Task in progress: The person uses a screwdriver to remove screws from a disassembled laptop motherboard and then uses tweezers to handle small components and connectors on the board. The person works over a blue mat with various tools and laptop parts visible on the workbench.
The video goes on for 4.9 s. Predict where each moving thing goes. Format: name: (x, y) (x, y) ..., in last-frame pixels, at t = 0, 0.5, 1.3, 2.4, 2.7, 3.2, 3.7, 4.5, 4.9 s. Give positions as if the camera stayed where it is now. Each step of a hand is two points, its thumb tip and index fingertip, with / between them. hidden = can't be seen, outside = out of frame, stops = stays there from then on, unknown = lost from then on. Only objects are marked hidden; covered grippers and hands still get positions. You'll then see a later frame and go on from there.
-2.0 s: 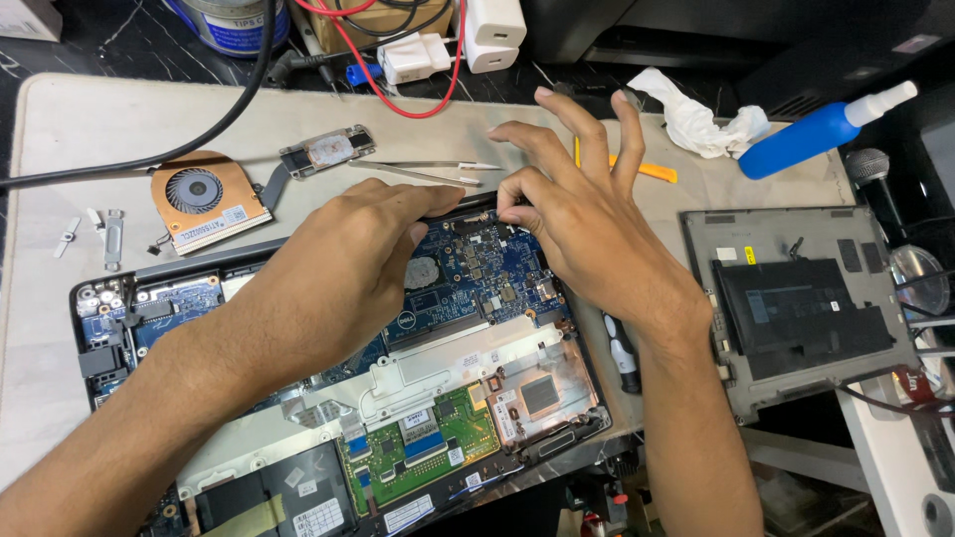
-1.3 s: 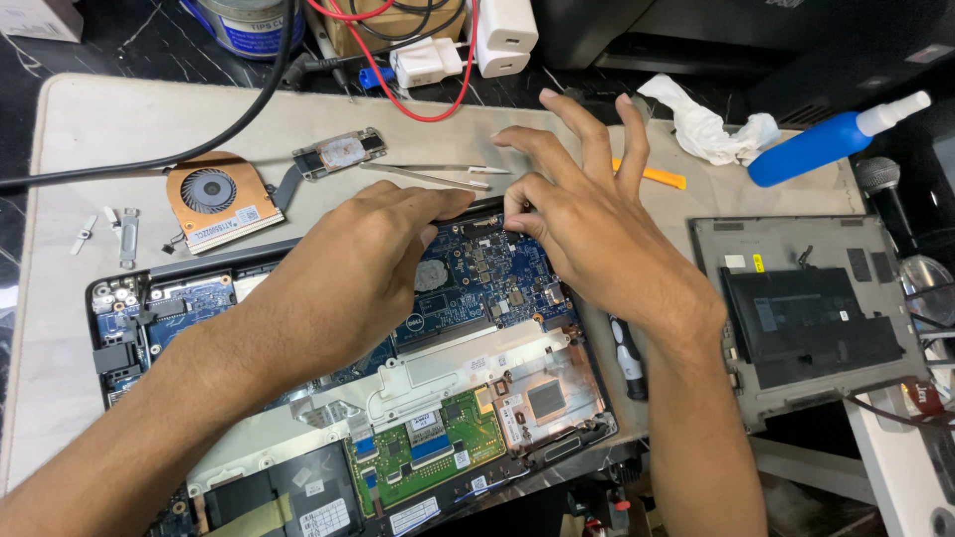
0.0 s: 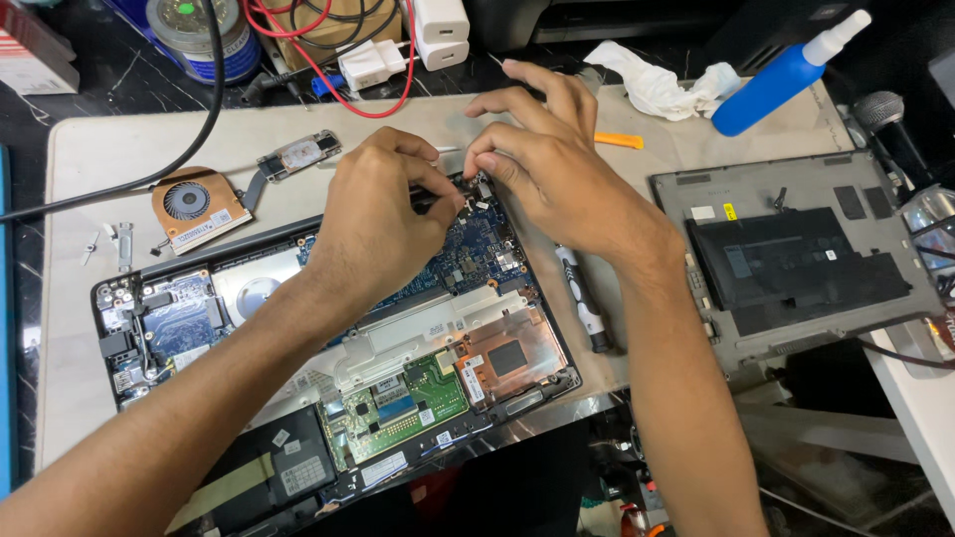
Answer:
black laptop display cable: (460, 185) (466, 178) (477, 192) (478, 196) (479, 200) (479, 198) (477, 197) (467, 201) (450, 203)
left hand: (444, 196)/(462, 200) (441, 194)/(465, 207) (461, 212)/(472, 216) (449, 210)/(468, 224) (467, 216)/(476, 221) (451, 201)/(446, 231) (454, 198)/(447, 223) (448, 196)/(462, 213) (422, 207)/(453, 205)
right hand: (478, 160)/(476, 179) (483, 160)/(489, 169) (479, 219)/(480, 192) (477, 217)/(484, 196) (473, 219)/(482, 195) (477, 218)/(483, 192) (473, 218)/(485, 195) (467, 215)/(472, 216) (476, 214)/(483, 222)

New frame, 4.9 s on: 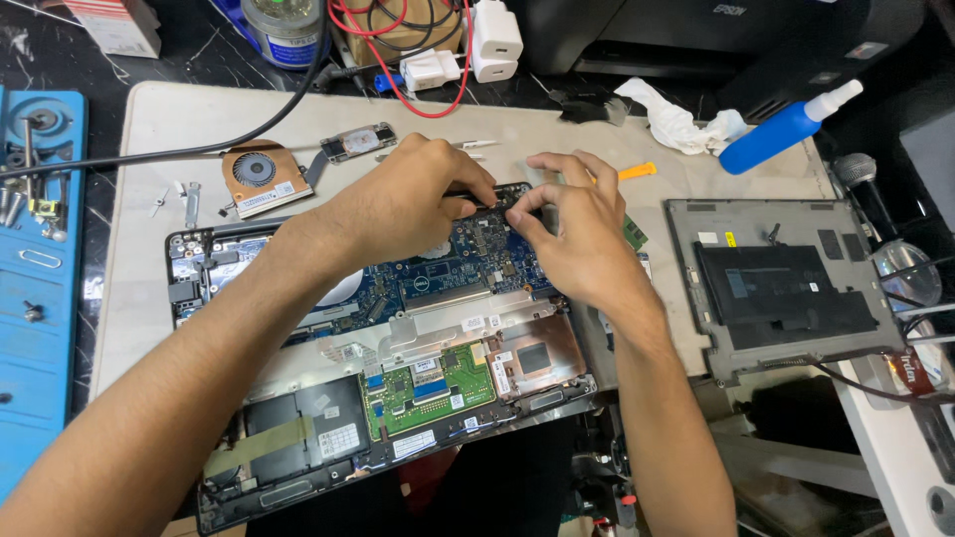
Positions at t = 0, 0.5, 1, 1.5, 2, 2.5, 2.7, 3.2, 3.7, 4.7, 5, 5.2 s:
left hand: (465, 205)/(492, 206) (454, 190)/(485, 197) (451, 196)/(484, 200) (447, 195)/(486, 202) (442, 198)/(488, 206) (447, 192)/(488, 199) (450, 194)/(486, 199) (436, 193)/(477, 199) stops
right hand: (510, 217)/(515, 226) (519, 217)/(518, 210) (516, 216)/(514, 224) (524, 217)/(526, 234) (525, 211)/(522, 219) (498, 217)/(495, 210) (495, 217)/(502, 214) (497, 210)/(507, 215) (506, 206)/(504, 210) (497, 201)/(493, 205) (499, 195)/(504, 204) (498, 212)/(494, 204)

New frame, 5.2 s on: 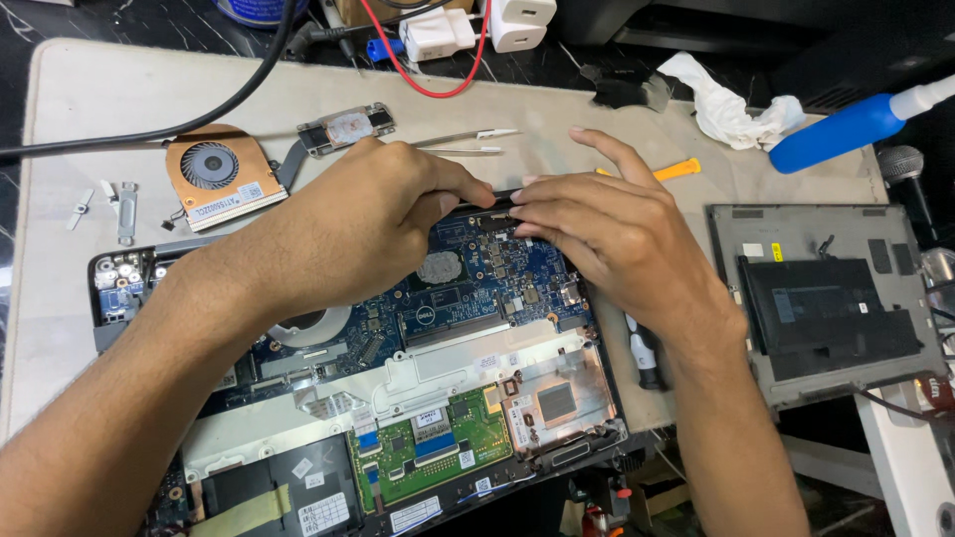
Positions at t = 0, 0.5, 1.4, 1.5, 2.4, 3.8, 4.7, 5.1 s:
black laptop display cable: (488, 210) (485, 207) (493, 207) (492, 207) (497, 207) (496, 216) (517, 166) (523, 168)
left hand: (440, 200)/(492, 199) (422, 195)/(485, 156) (460, 230)/(496, 188) (470, 228)/(497, 197) (461, 214)/(490, 201) (476, 233)/(509, 203) (480, 162)/(485, 164) (477, 161)/(492, 167)
right hand: (520, 227)/(515, 217) (516, 207)/(523, 212) (522, 215)/(528, 213) (524, 216)/(529, 216) (543, 211)/(542, 201) (565, 223)/(561, 200) (559, 238)/(548, 219) (555, 241)/(546, 228)

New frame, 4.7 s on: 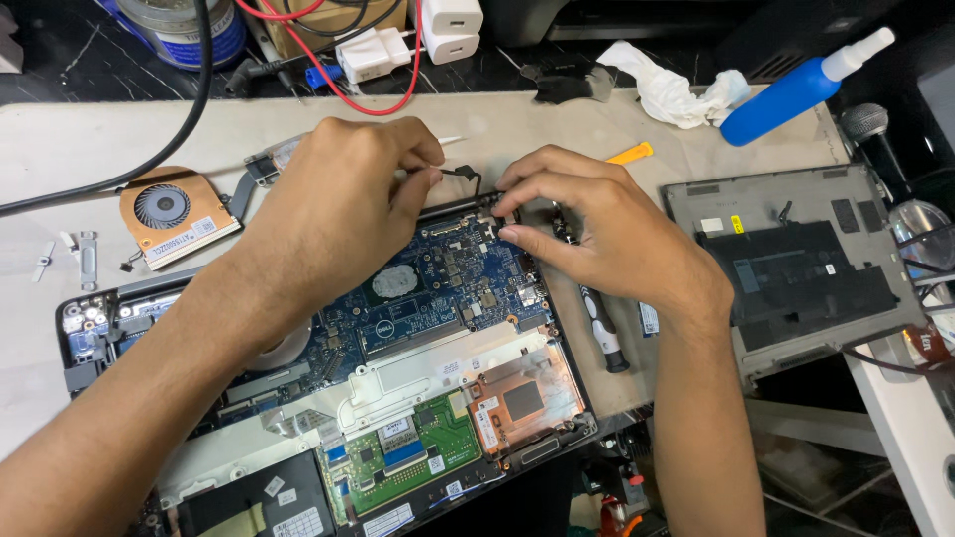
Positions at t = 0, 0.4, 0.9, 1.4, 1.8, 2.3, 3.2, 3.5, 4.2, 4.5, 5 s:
black laptop display cable: (460, 173) (466, 174) (468, 213) (449, 212) stops
left hand: (422, 174)/(428, 175) (419, 173)/(437, 177) (449, 226)/(448, 182) (431, 224)/(445, 208) (431, 228)/(444, 210) (433, 229)/(444, 209) (432, 228)/(444, 214) (429, 230)/(442, 215) stops
right hand: (506, 238)/(495, 221) (503, 242)/(494, 230) (517, 229)/(508, 227) (499, 241)/(492, 228) (505, 232)/(495, 229) (504, 240)/(498, 232) (512, 225)/(502, 228) (512, 225)/(490, 230) (507, 222)/(486, 227) (519, 219)/(490, 224) (510, 225)/(504, 224)

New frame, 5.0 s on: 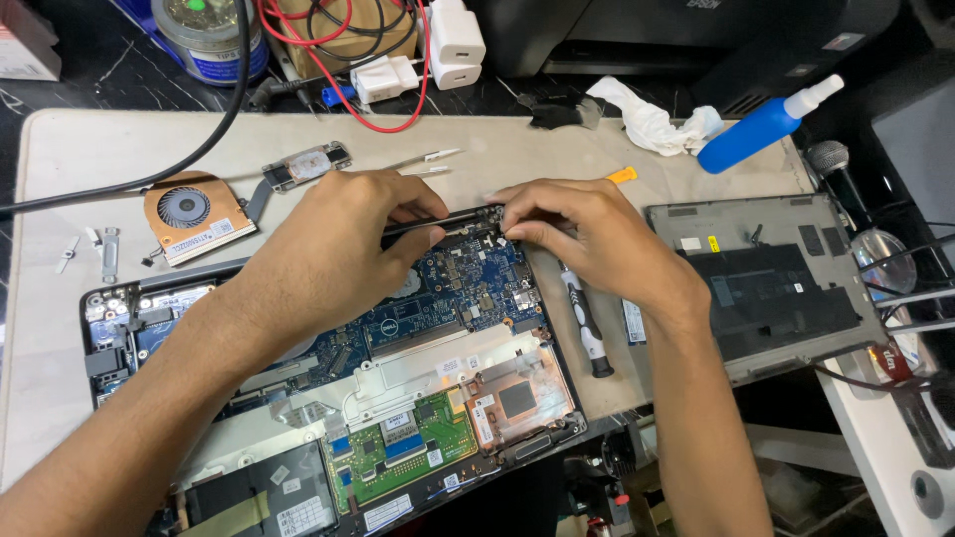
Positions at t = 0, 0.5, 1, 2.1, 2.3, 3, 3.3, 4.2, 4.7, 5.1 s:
black laptop display cable: (455, 222) (475, 198) stops
left hand: (433, 237)/(440, 224) (475, 318)/(470, 198) (523, 378)/(477, 198) (537, 399)/(488, 199) (533, 404)/(489, 199) (531, 402)/(488, 198) (527, 404)/(481, 194) (522, 401)/(472, 197) stops
right hand: (509, 236)/(504, 235) (518, 243)/(504, 234) (504, 250)/(498, 237) (518, 237)/(509, 231) (525, 230)/(507, 223) (519, 230)/(505, 219) (525, 238)/(490, 229) (509, 237)/(493, 240) (528, 231)/(501, 237) (505, 244)/(498, 238)

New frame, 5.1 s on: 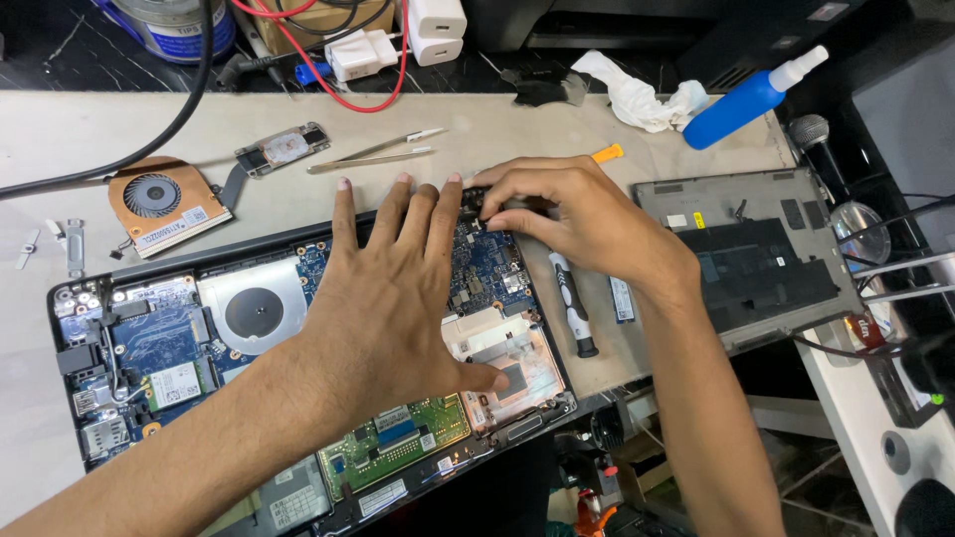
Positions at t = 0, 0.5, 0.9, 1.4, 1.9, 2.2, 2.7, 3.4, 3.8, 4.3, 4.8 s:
metal tweezers with white tips: (373, 154) (373, 154) (373, 154) (373, 154) (383, 162) (416, 109) (559, 159) (552, 170) (543, 177) (533, 179) (532, 179)
orange plastic pry tool: (601, 155) (563, 174) (565, 172) (606, 145) stops
left hand: (511, 387)/(454, 179) (505, 389)/(478, 219) (510, 383)/(463, 207) (510, 387)/(453, 192) (511, 387)/(438, 187) stops
right hand: (487, 227)/(480, 221) (570, 174)/(560, 164) (581, 176)/(569, 164) (499, 182)/(491, 167) (411, 166)/(405, 147) (449, 114)/(450, 103) (522, 188)/(535, 171) (507, 195)/(518, 184) (490, 205)/(494, 194) (486, 211)/(483, 201) (487, 210)/(488, 199)

